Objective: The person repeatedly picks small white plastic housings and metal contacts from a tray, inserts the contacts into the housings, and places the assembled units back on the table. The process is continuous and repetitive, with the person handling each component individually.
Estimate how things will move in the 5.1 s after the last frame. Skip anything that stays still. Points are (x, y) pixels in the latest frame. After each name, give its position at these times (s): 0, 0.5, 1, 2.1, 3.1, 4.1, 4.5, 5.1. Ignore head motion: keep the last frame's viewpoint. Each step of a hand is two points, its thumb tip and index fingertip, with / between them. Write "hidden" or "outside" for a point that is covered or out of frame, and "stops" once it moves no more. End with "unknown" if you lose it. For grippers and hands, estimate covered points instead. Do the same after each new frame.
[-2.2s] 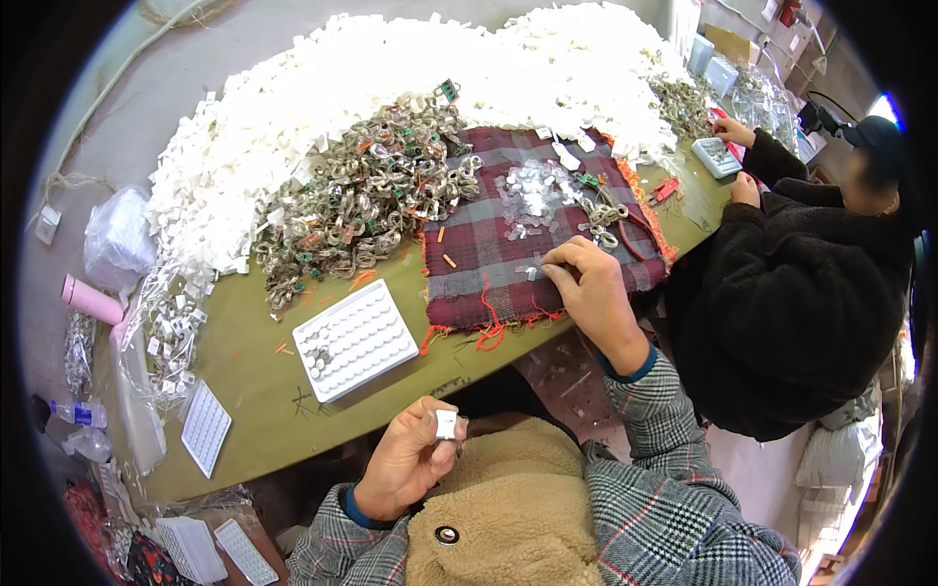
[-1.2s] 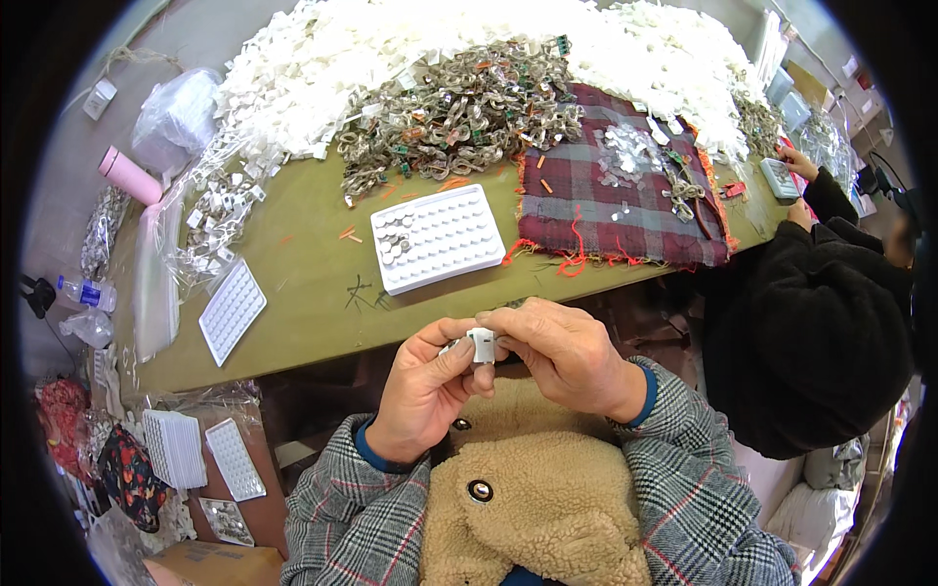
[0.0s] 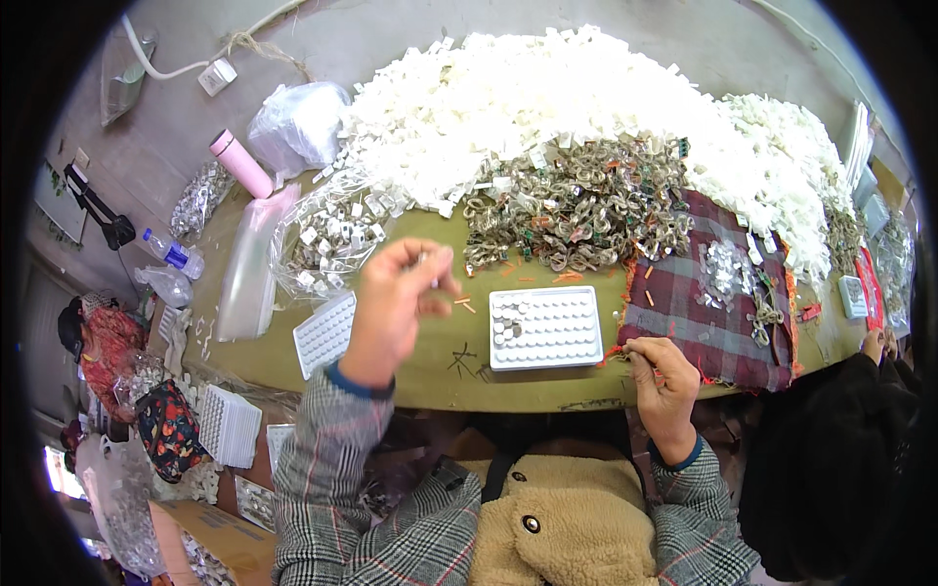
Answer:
white hinged plastic housing: hidden (442, 205) (439, 272) (452, 335) (416, 268) (393, 325) stops
coiled LED wire bundle with contact: hidden hidden hidden (523, 168) (466, 254) (424, 343) (426, 357) (435, 355)
left hand: (441, 256)/(447, 254) (445, 208)/(436, 201) (426, 279)/(438, 273) (450, 349)/(458, 335) (421, 278)/(424, 264) (390, 342)/(399, 327) (388, 343)/(397, 327) (396, 339)/(403, 326)
right hand: (632, 355)/(631, 345) (632, 354)/(633, 348) (627, 333)/(626, 325) (524, 167)/(527, 170) (468, 242)/(462, 238) (415, 327)/(418, 319) (409, 337)/(410, 336) (420, 348)/(408, 327)

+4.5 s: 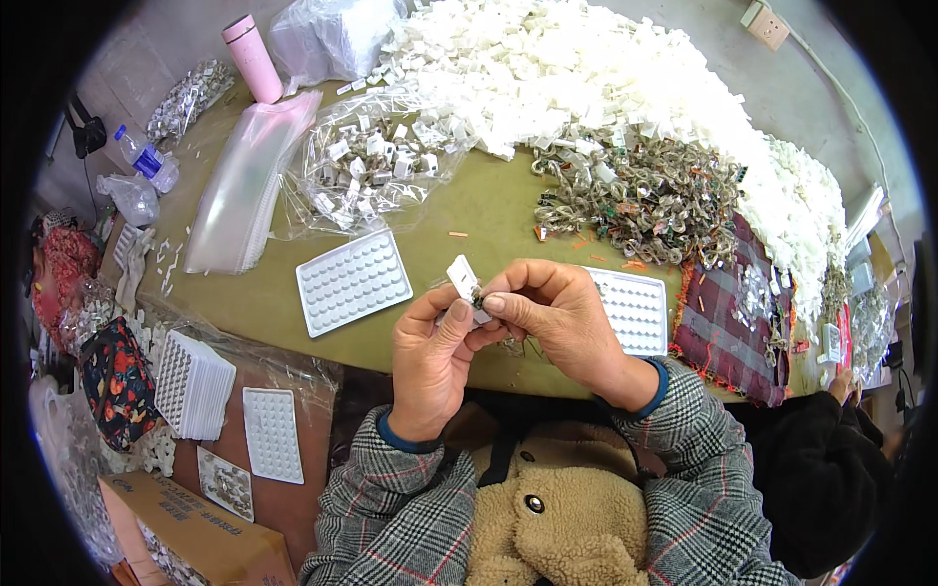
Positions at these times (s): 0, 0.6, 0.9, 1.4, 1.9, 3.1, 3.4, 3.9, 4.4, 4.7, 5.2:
white hinged plastic housing: (469, 289) (470, 284) (448, 299) (454, 317) (445, 305) (495, 285) (506, 297) (499, 280) (514, 284) (518, 285) (527, 298)
coiled LED wire bundle with contact: (506, 331) (516, 329) (521, 323) (520, 328) (516, 326) hidden hidden (536, 304) (548, 305) (548, 305) (546, 351)
left hand: (459, 307)/(470, 287) (464, 302)/(472, 287) (463, 308)/(453, 289) (482, 315)/(459, 303) (462, 311)/(455, 302) (489, 309)/(493, 295) (497, 318)/(502, 303) (486, 294)/(495, 287) (503, 299)/(514, 290) (504, 301)/(517, 288) (511, 317)/(526, 304)
right hand: (489, 303)/(484, 301) (493, 317)/(489, 290) (493, 323)/(492, 299) (500, 323)/(502, 311) (498, 320)/(500, 307) (518, 309)/(523, 297) (530, 341)/(530, 326) (609, 287)/(596, 268) (612, 291)/(595, 274) (612, 290)/(605, 280) (551, 328)/(541, 309)

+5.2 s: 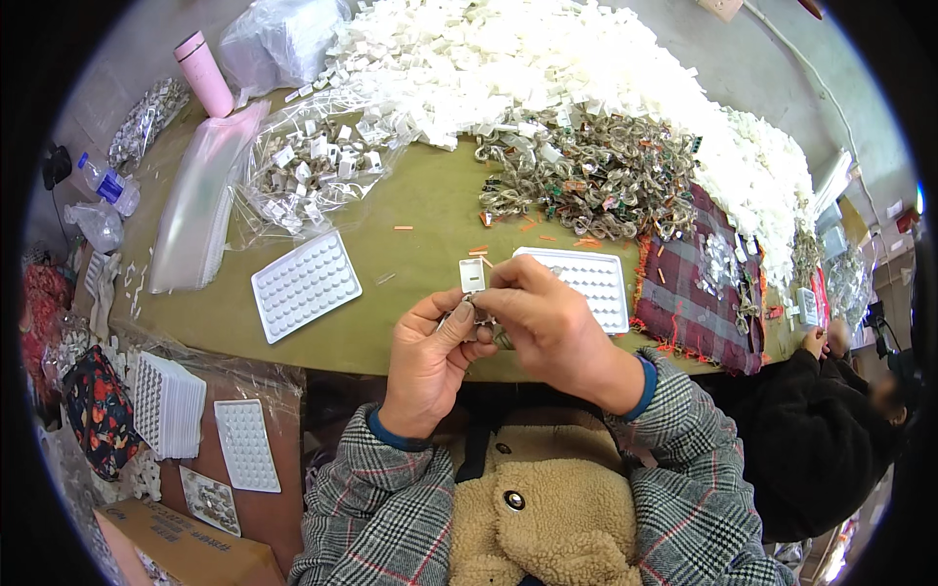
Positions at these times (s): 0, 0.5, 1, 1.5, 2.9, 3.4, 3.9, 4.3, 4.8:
white hinged plastic housing: (473, 284) (457, 273) (442, 280) (456, 273) (434, 272) (423, 257) (368, 249) (384, 245) (463, 273)
coiled LED wire bundle with contact: (498, 335) (494, 316) (490, 297) (500, 333) (470, 305) (439, 280) (417, 262) (424, 266) (493, 263)
left hand: (458, 305)/(474, 290) (451, 297)/(466, 289) (440, 288)/(447, 282) (442, 290)/(455, 277) (397, 256)/(435, 254) (394, 247)/(413, 257) (347, 244)/(370, 233) (365, 241)/(388, 229) (439, 269)/(460, 249)
right hand: (500, 312)/(486, 293) (485, 328)/(473, 283) (565, 275)/(562, 262) (495, 295)/(492, 283) (443, 281)/(434, 254) (458, 295)/(445, 260) (699, 316)/(702, 312) (693, 323)/(693, 317) (545, 289)/(532, 258)

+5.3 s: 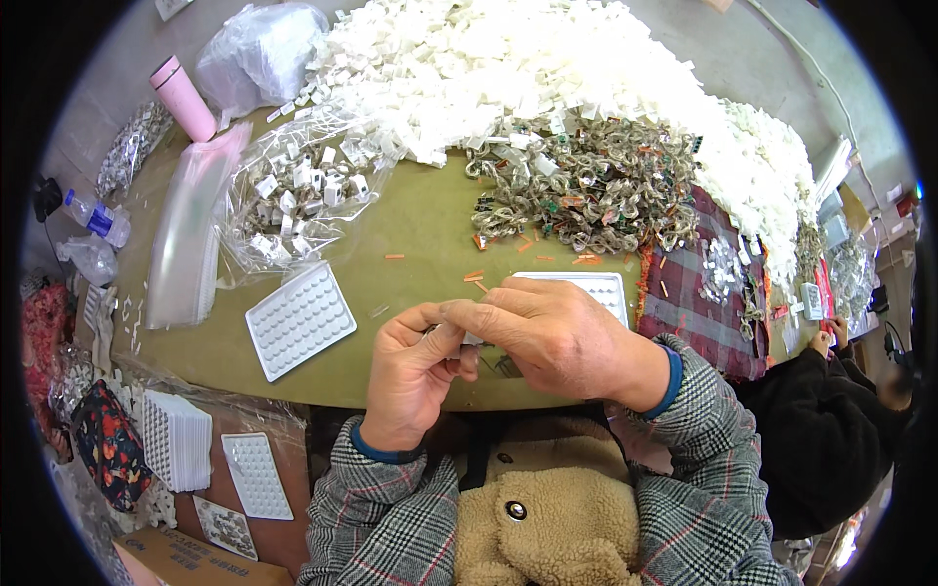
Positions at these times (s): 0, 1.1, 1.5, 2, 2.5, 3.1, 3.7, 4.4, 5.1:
white hinged plastic housing: (471, 337) (371, 304) (389, 315) (434, 330) (418, 313) (464, 344) (455, 351) (452, 361) (459, 359)
coiled LED wire bundle with contact: (500, 363) (435, 312) (453, 320) (481, 295) (487, 315) (486, 340) (483, 343) (480, 351) (487, 350)
left hand: (447, 320)/(467, 313) (351, 304)/(383, 277) (359, 308)/(395, 281) (399, 334)/(421, 301) (390, 312)/(406, 290) (480, 353)/(484, 329) (486, 358)/(479, 338) (489, 367)/(479, 351) (491, 368)/(485, 351)
right hand: (503, 342)/(449, 307) (519, 317)/(505, 279) (485, 346)/(495, 328) (486, 331)/(497, 311) (496, 345)/(496, 336) (513, 372)/(514, 368) (534, 372)/(537, 365) (519, 387)/(524, 359) (534, 383)/(533, 367)

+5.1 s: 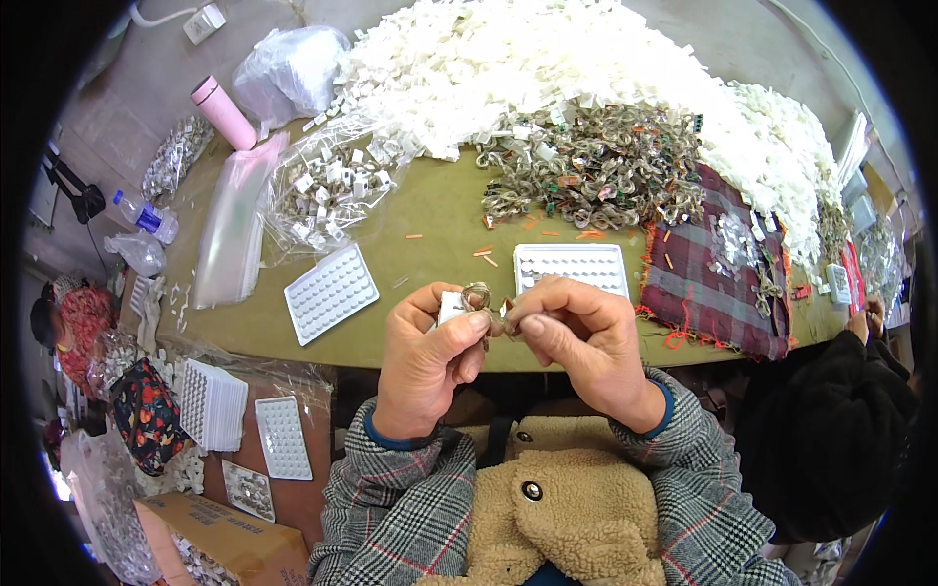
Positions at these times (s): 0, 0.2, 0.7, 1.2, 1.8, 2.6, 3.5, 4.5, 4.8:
white hinged plastic housing: (453, 308) (458, 310) (466, 299) (471, 297) (400, 163) hidden hidden hidden hidden
coiled LED wire bundle with contact: (476, 299) (483, 301) (490, 294) (493, 286) hidden hidden hidden hidden hidden
coiled LED wire bundle with contact: (509, 312) (523, 309) (530, 327) (551, 302) (617, 319) (612, 324) (543, 377) (642, 285) (639, 300)
left hand: (479, 314)/(477, 302) (485, 316)/(483, 304) (483, 307)/(486, 300) (490, 303)/(494, 293) (419, 176)/(408, 190) (614, 346)/(610, 327) (528, 365)/(526, 375) (457, 193)/(449, 179) (479, 154)/(475, 151)
right hand: (519, 330)/(516, 314) (526, 318)/(526, 279) (538, 332)/(528, 322) (553, 313)/(550, 292) (625, 325)/(622, 310) (619, 324)/(611, 310) (562, 394)/(555, 373) (642, 300)/(652, 288) (638, 316)/(649, 297)

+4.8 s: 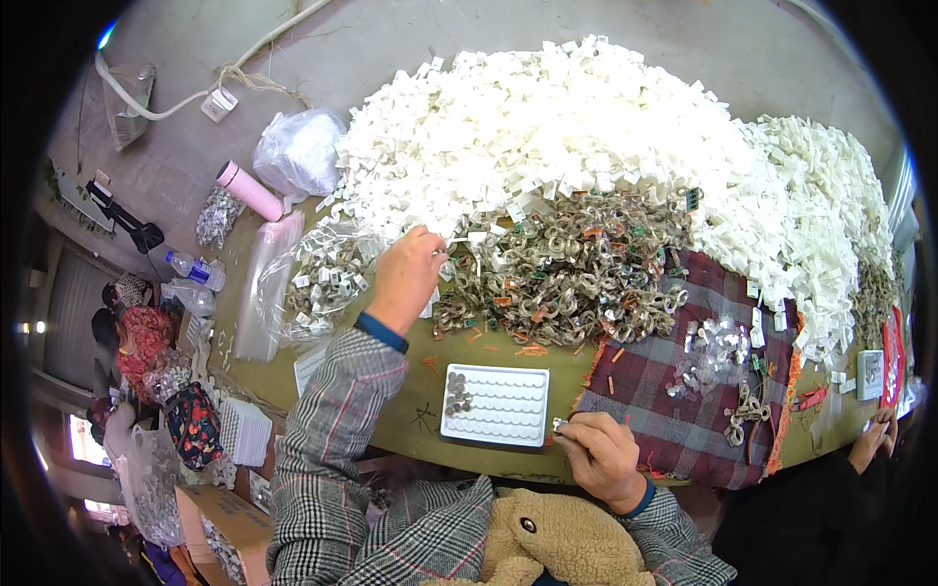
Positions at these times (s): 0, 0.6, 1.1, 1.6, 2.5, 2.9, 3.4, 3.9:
coiled LED wire bundle with contact: (558, 426) (568, 408) (561, 428) (501, 495) (516, 450) (524, 448) (456, 447) (452, 449)
white hinged plastic housing: hidden hidden hidden hidden (429, 343) (404, 348) (443, 422) (444, 438)
left hand: (442, 257)/(438, 254) (428, 250)/(420, 248) (418, 278)/(408, 274) (434, 332)/(434, 330) (422, 360)/(412, 350) (407, 364)/(398, 356) (436, 438)/(444, 421) (430, 442)/(445, 438)
right hand: (558, 440)/(565, 428) (571, 420)/(578, 416) (561, 442)/(567, 441) (504, 503)/(507, 506) (520, 459)/(523, 454) (526, 456)/(532, 450) (463, 452)/(464, 445) (454, 457)/(457, 454)

